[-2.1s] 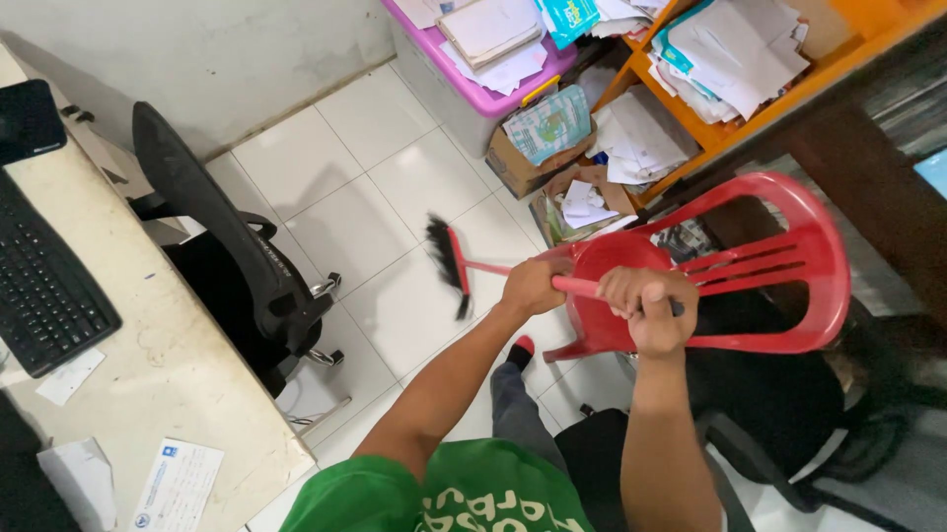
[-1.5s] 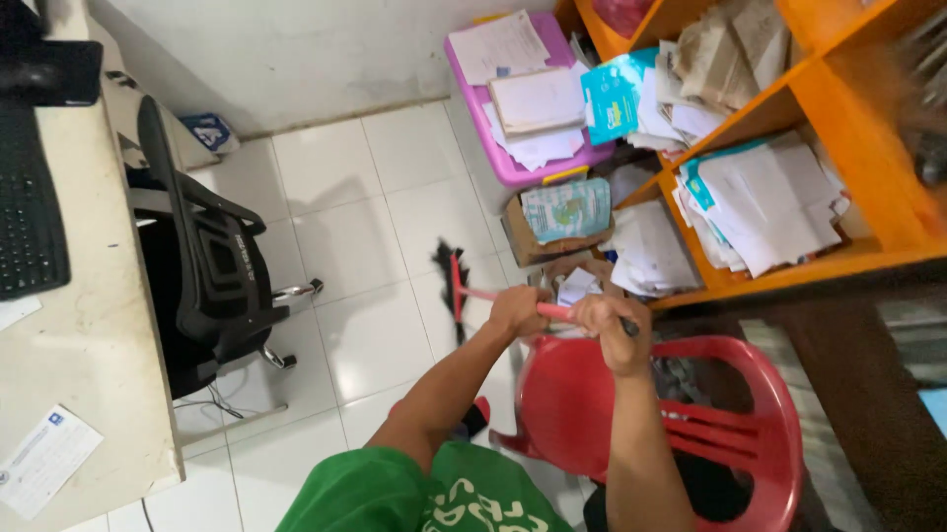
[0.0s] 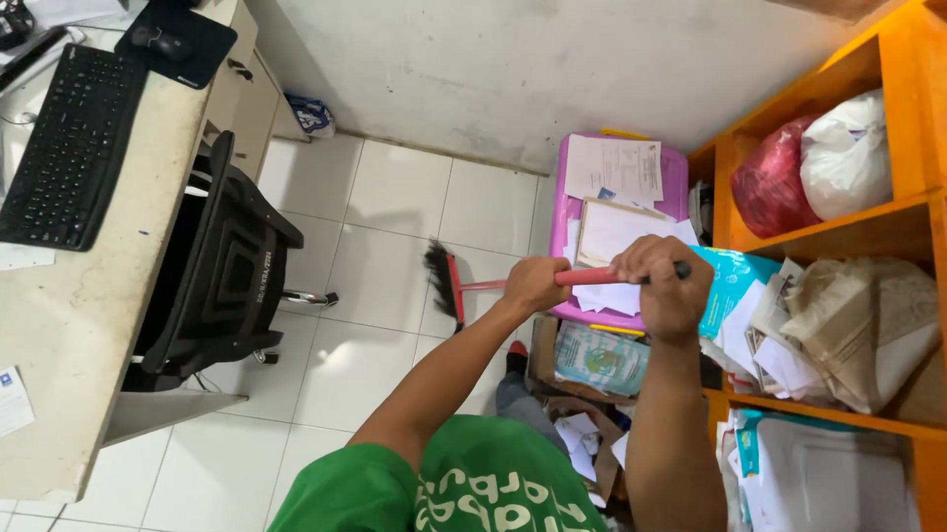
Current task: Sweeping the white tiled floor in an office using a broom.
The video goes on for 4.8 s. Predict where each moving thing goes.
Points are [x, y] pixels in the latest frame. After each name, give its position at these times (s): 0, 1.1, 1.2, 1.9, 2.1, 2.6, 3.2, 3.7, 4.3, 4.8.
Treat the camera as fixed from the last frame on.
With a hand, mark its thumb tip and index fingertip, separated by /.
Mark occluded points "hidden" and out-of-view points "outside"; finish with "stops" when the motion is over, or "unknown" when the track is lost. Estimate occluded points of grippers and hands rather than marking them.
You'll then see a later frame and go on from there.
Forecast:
red broom with black bristles: [491, 285] [428, 330] [409, 362] [452, 316] [406, 389] [354, 465] [576, 187] [593, 139] [557, 100] [435, 141]
left hand: [561, 281]/[568, 277] [462, 289]/[464, 286] [443, 316]/[446, 313] [507, 285]/[511, 275] [463, 323]/[467, 319] [404, 400]/[409, 389] [627, 181]/[631, 178] [626, 167]/[622, 163] [602, 127]/[608, 115] [489, 142]/[492, 139]
right hand: [651, 251]/[642, 276] [520, 223]/[532, 250] [491, 247]/[506, 275] [524, 324]/[539, 321] [494, 324]/[514, 335] [452, 343]/[470, 365] [756, 98]/[734, 146] [695, 122]/[696, 144] [724, 51]/[711, 96] [551, 27]/[558, 79]

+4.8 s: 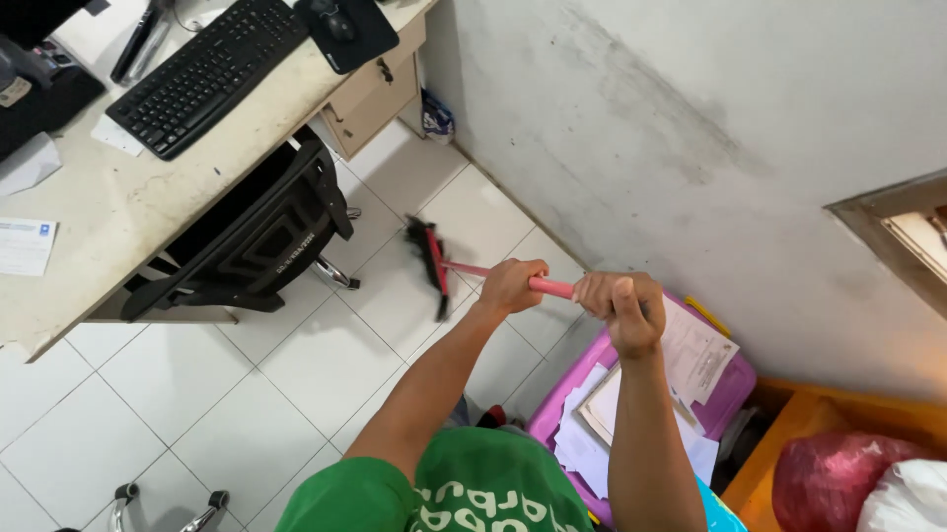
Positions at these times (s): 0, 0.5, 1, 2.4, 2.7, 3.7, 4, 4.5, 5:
red broom with black bristles: [475, 270] [454, 207] [452, 115] [480, 66] [442, 144] [504, 116] [499, 141] [453, 254] [451, 232]
left hand: [540, 282]/[545, 280] [503, 224]/[503, 219] [507, 117]/[511, 104] [510, 85]/[507, 79] [489, 144]/[482, 139] [544, 97]/[545, 85] [535, 119]/[535, 113] [471, 213]/[470, 210] [474, 183]/[476, 173]
right hand: [627, 279]/[611, 317] [484, 250]/[509, 259] [567, 54]/[573, 87] [518, 65]/[543, 74] [499, 102]/[522, 121] [594, 26]/[605, 63] [573, 62]/[589, 77] [515, 136]/[533, 152] [485, 135]/[502, 159]

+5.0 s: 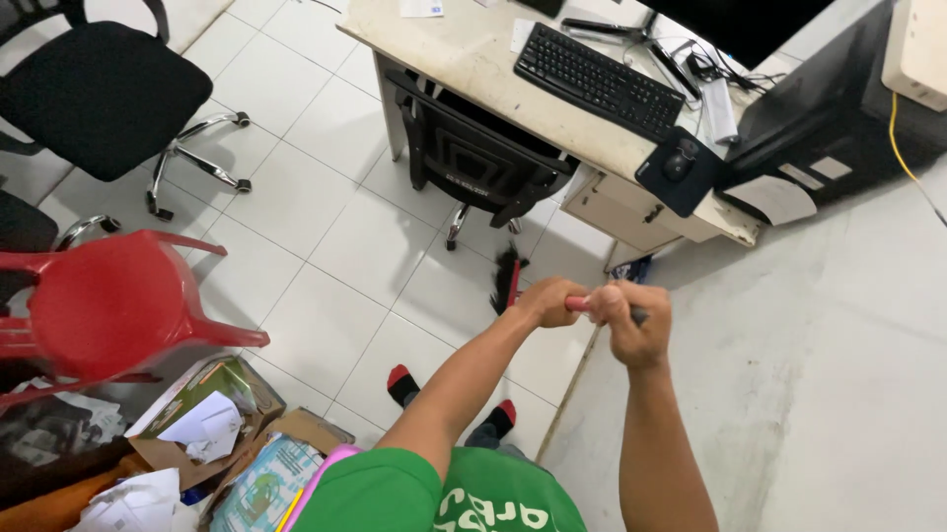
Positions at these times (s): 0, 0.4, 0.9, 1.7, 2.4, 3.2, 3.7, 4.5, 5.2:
red broom with black bristles: [519, 294] [368, 252] [368, 207] [296, 217] [332, 223] [311, 296] [359, 253] [285, 195] [229, 187]
left hand: [575, 309]/[585, 309] [443, 268]/[445, 269] [461, 233]/[466, 230] [381, 234]/[389, 233] [414, 242]/[420, 240] [384, 241]/[378, 235] [405, 213]/[408, 205] [363, 165]/[367, 162] [317, 174]/[320, 160]
right hand: [619, 283]/[603, 311] [447, 237]/[447, 267] [465, 184]/[451, 220] [405, 183]/[398, 214] [369, 197]/[378, 229] [376, 130]/[396, 158] [408, 121]/[437, 147] [334, 44]/[368, 86] [250, 84]/[275, 125]

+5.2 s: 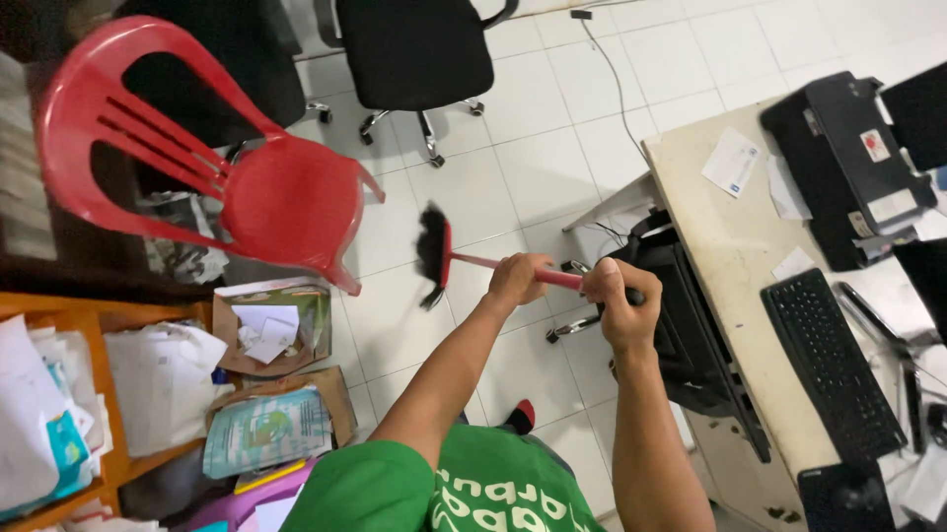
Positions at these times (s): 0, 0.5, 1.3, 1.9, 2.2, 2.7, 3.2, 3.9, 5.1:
red broom with black bristles: [484, 262] [563, 245] [377, 247] [486, 184] [559, 133] [479, 95] [400, 86] [359, 59] [452, 76]
left hand: [542, 277]/[553, 266] [598, 283]/[602, 267] [432, 263]/[441, 260] [533, 193]/[537, 198] [599, 159]/[605, 160] [530, 127]/[531, 131] [461, 101]/[460, 112] [425, 92]/[430, 93] [504, 122]/[509, 128]
right hand: [606, 259]/[591, 295] [594, 278]/[599, 300] [492, 236]/[486, 269] [622, 113]/[613, 156] [691, 79]/[679, 122] [639, 33]/[639, 81] outside/[536, 23] outside/[488, 40] [568, 20]/[562, 67]

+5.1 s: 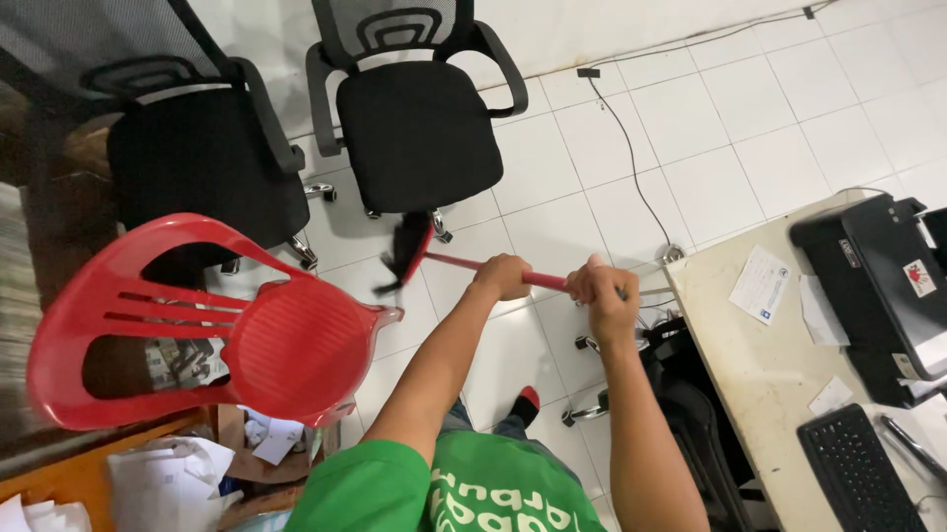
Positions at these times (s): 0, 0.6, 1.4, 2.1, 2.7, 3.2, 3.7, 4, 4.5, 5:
red broom with black bristles: [468, 263] [566, 244] [665, 228] [679, 232] [711, 213] [768, 146] [647, 77] [589, 72] [703, 150] [758, 148]
left hand: [522, 284]/[527, 286] [618, 282]/[625, 276] [693, 259]/[698, 262] [718, 256]/[719, 259] [757, 256]/[750, 261] [762, 216]/[773, 212] [667, 149]/[671, 150] [591, 136]/[598, 128] [693, 220]/[715, 211] [744, 230]/[772, 228]
right hand: [597, 257]/[591, 300] [688, 287]/[683, 324] [796, 228]/[788, 269] [880, 222]/[852, 261] [896, 203]/[870, 243] [820, 146]/[812, 177] [832, 95]/[789, 118] [692, 96]/[665, 120] [828, 186]/[780, 204] [924, 191]/[855, 213]

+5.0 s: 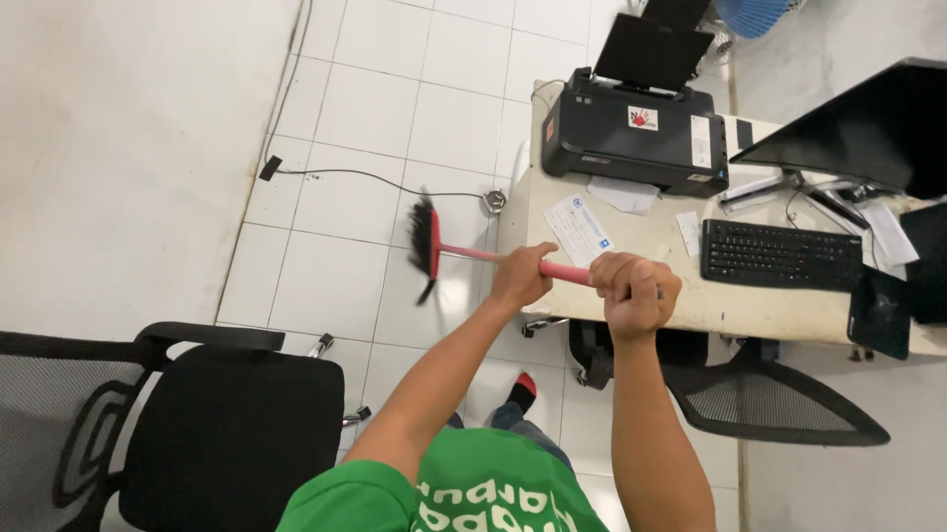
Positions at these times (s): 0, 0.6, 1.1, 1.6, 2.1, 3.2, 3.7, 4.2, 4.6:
red broom with black bristles: [485, 256] [467, 266] [473, 257] [301, 288] [222, 298] [214, 119] [271, 97] [274, 118] [371, 168]
left hand: [545, 275]/[556, 251] [521, 274]/[532, 253] [533, 275]/[539, 264] [383, 269]/[385, 260] [298, 272]/[297, 265] [300, 146]/[308, 140] [358, 139]/[367, 138] [350, 169]/[355, 169] [423, 224]/[435, 222]
right hand: [642, 264]/[620, 303] [570, 243]/[564, 288] [528, 281]/[529, 295] [402, 239]/[431, 266] [275, 203]/[311, 226] [270, 57]/[279, 94] [328, 31]/[325, 73] [358, 104]/[350, 136] [448, 186]/[433, 212]

